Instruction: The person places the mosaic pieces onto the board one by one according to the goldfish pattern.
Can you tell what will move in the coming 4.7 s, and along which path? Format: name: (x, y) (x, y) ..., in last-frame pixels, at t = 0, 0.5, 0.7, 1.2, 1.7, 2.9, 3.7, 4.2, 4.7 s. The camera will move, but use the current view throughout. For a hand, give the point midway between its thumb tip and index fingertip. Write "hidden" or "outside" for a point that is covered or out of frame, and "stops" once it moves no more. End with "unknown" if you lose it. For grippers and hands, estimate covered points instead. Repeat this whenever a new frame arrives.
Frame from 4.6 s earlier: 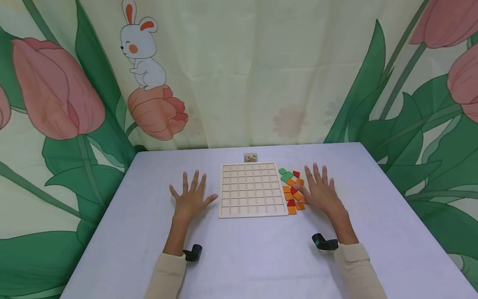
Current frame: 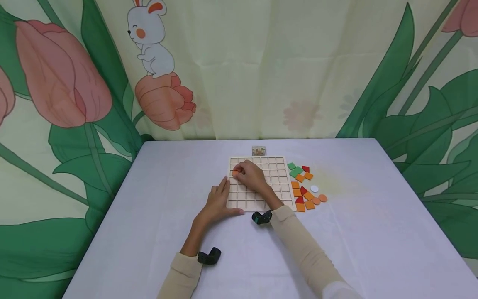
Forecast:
salmon round mosaic piece: (323, 198) (323, 198) (323, 198) (323, 198) (323, 198) hidden (323, 198) (323, 197) (320, 188)
right hand: (236, 173) (235, 173) (235, 173) (238, 172) (251, 171) (313, 182) (325, 200) (325, 199) (321, 189)

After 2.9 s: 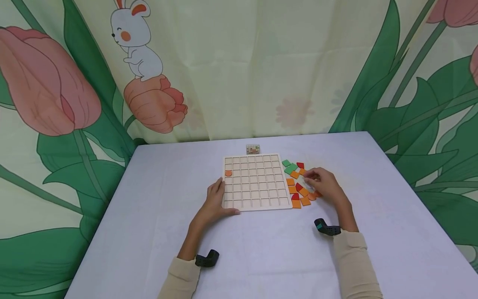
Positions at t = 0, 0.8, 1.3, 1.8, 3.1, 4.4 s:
salmon round mosaic piece: hidden (317, 193) (318, 192) (315, 183) (239, 187) (229, 187)
right hand: (307, 178) (320, 195) (320, 194) (316, 184) (240, 187) (230, 188)

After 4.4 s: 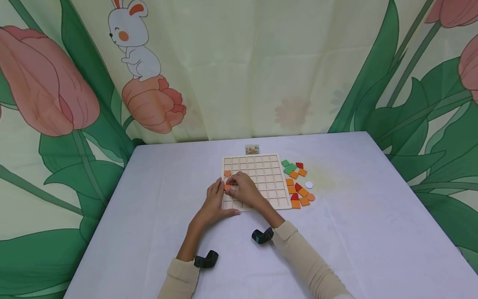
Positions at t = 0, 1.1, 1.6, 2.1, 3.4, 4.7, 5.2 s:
salmon round mosaic piece: (311, 197) (311, 197) (311, 197) (311, 197) (311, 197) (311, 193) (306, 184)
right hand: (229, 189) (229, 189) (232, 187) (261, 177) (315, 197) (313, 196) (307, 185)

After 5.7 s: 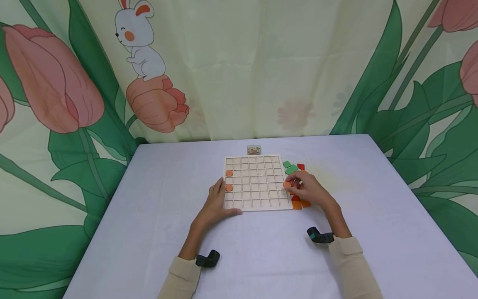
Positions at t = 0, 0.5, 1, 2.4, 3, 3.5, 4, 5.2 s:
salmon round mosaic piece: (287, 185) (265, 192) (244, 194) (238, 196) stops
right hand: (289, 186) (266, 194) (245, 196) (239, 197) (239, 196) (241, 195) (257, 182) (301, 185)

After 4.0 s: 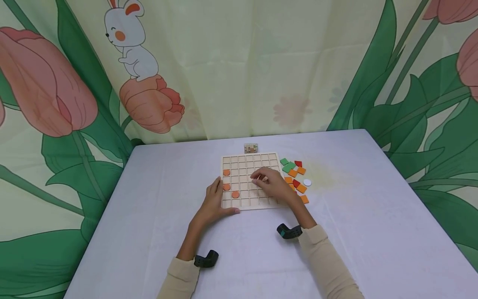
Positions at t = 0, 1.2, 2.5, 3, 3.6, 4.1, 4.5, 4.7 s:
red quarter-circle mosaic piece: (296, 184) (297, 183) (298, 181) (298, 180) (298, 178) (280, 175) (259, 173) (253, 172)
right hand: (254, 180) (299, 182) (301, 182) (300, 181) (301, 180) (283, 176) (261, 174) (255, 173)

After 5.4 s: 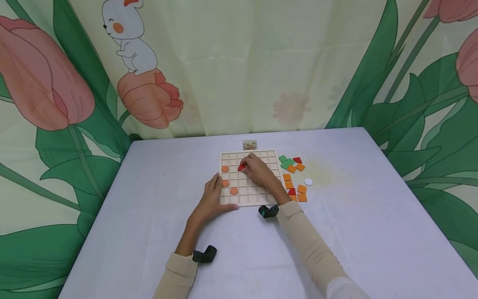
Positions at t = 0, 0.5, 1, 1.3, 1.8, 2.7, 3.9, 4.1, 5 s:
orange square mosaic piece: (291, 169) (291, 169) (291, 169) (291, 169) (291, 169) hidden (293, 169) (293, 168) (256, 173)
right hand: (244, 168) (244, 167) (244, 168) (245, 168) (246, 168) (292, 164) (297, 169) (296, 168) (259, 174)

